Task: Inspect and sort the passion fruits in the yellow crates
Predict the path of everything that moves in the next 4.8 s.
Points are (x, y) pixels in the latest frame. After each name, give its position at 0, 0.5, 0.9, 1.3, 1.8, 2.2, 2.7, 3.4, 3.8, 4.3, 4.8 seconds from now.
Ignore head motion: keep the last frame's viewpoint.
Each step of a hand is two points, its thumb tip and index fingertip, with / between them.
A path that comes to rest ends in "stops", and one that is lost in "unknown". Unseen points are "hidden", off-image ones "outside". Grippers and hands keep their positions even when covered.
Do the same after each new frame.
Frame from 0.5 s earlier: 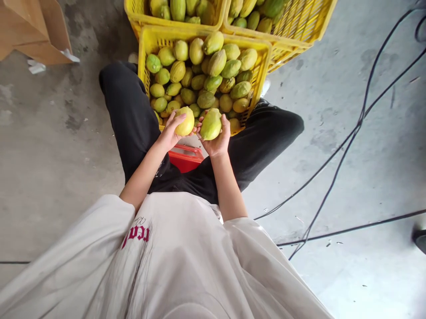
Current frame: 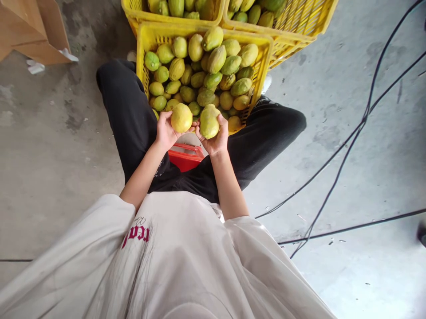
left hand: (171, 102)/(184, 110) (161, 103)/(179, 102) (159, 98)/(178, 98) (165, 103)/(181, 100) (170, 104)/(183, 99) (166, 102)/(177, 99) (169, 106)/(181, 104) (165, 100)/(181, 97) (171, 104)/(181, 108) (171, 107)/(177, 102) (164, 110)/(178, 103)
right hand: (214, 111)/(205, 113) (218, 110)/(204, 107) (216, 114)/(207, 109) (221, 109)/(207, 106) (218, 110)/(205, 109) (218, 108)/(204, 109) (212, 108)/(201, 113) (213, 110)/(206, 108) (215, 108)/(201, 112) (217, 109)/(207, 110) (224, 104)/(207, 110)

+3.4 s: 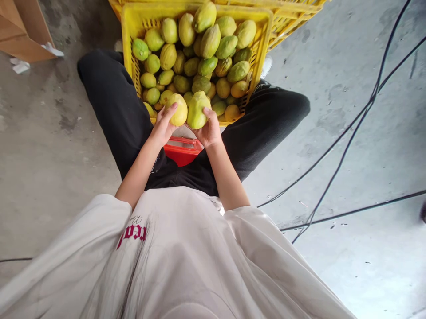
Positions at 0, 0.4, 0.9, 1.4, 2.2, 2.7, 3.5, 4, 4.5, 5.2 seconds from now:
left hand: (156, 92)/(174, 88) (163, 97)/(174, 100) (164, 100)/(170, 94) (157, 103)/(171, 94) (158, 101)/(173, 94) (167, 101)/(165, 90) (166, 100)/(176, 97) (163, 101)/(165, 89) (164, 98)/(169, 86) (167, 100)/(176, 97)
right hand: (208, 99)/(201, 98) (211, 98)/(196, 102) (212, 99)/(202, 101) (220, 92)/(202, 100) (210, 97)/(198, 102) (199, 107)/(197, 103) (199, 107)/(199, 107) (210, 106)/(205, 99) (202, 107)/(201, 100) (204, 104)/(200, 107)

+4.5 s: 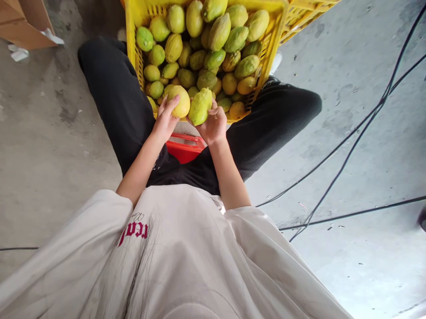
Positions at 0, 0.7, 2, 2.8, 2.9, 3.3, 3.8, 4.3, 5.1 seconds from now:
left hand: (167, 92)/(174, 79) (171, 94)/(180, 91) (180, 97)/(177, 93) (179, 95)/(178, 79) (179, 93)/(175, 77) (171, 88)/(171, 77) (169, 92)/(180, 90) (172, 99)/(178, 86) (168, 98)/(176, 87)
right hand: (208, 103)/(206, 95) (210, 99)/(204, 102) (221, 94)/(207, 98) (218, 95)/(212, 90) (217, 98)/(211, 91) (216, 94)/(208, 93) (225, 92)/(213, 96) (217, 100)/(213, 97) (208, 101)/(205, 96)

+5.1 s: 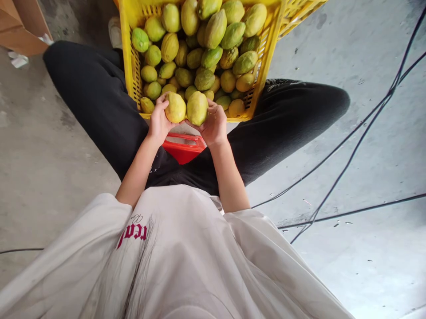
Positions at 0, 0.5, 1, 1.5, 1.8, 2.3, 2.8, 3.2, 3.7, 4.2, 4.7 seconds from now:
left hand: (166, 99)/(172, 88) (168, 101)/(169, 87) (167, 92)/(181, 96) (167, 99)/(170, 83) (169, 99)/(170, 85) (169, 102)/(167, 84) (170, 99)/(170, 84) (179, 100)/(177, 87) (175, 97)/(175, 93) (181, 101)/(173, 99) (163, 102)/(171, 94)
right hand: (206, 101)/(202, 96) (204, 106)/(204, 95) (206, 104)/(200, 95) (208, 98)/(201, 96) (203, 101)/(201, 95) (213, 98)/(204, 98) (206, 97)/(201, 87) (201, 102)/(203, 97) (203, 108)/(206, 95) (203, 101)/(203, 96) (208, 102)/(203, 99)

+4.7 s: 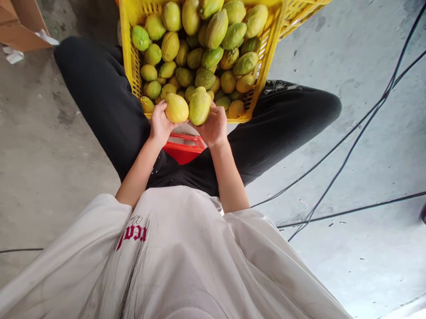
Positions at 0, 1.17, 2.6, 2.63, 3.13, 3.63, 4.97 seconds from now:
left hand: (163, 101)/(171, 93) (175, 96)/(170, 96) (178, 101)/(177, 104) (177, 103)/(177, 104) (189, 112)/(179, 100) unknown
right hand: (208, 102)/(203, 99) (208, 100)/(205, 93) (196, 114)/(206, 98) (196, 113)/(207, 98) (211, 100)/(203, 99) (198, 105)/(203, 99) (198, 106)/(206, 96)

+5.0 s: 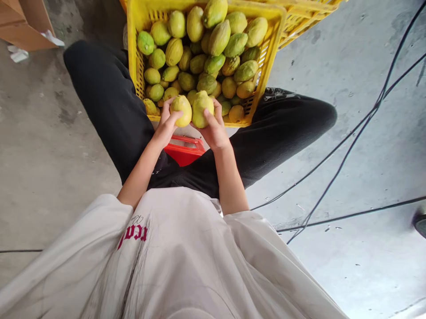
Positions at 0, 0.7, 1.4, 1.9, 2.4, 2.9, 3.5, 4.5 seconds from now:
round yellow fruit: (181, 111) (179, 111) (182, 110) (181, 113) (183, 113) (186, 122) (182, 115) (180, 125)
oblong yellow-green fruit: (202, 109) (202, 109) (205, 110) (204, 113) (205, 112) (205, 112) (204, 112) (203, 121)
left hand: (184, 106)/(179, 98) (191, 115)/(179, 102) (187, 108)/(179, 100) (190, 112)/(182, 100) (182, 105)/(179, 101) (194, 117)/(184, 111) (174, 106)/(179, 104) (184, 108)/(186, 114)
right hand: (201, 109)/(209, 101) (203, 110)/(206, 104) (211, 109)/(210, 100) (196, 109)/(202, 103) (212, 99)/(209, 101) unknown

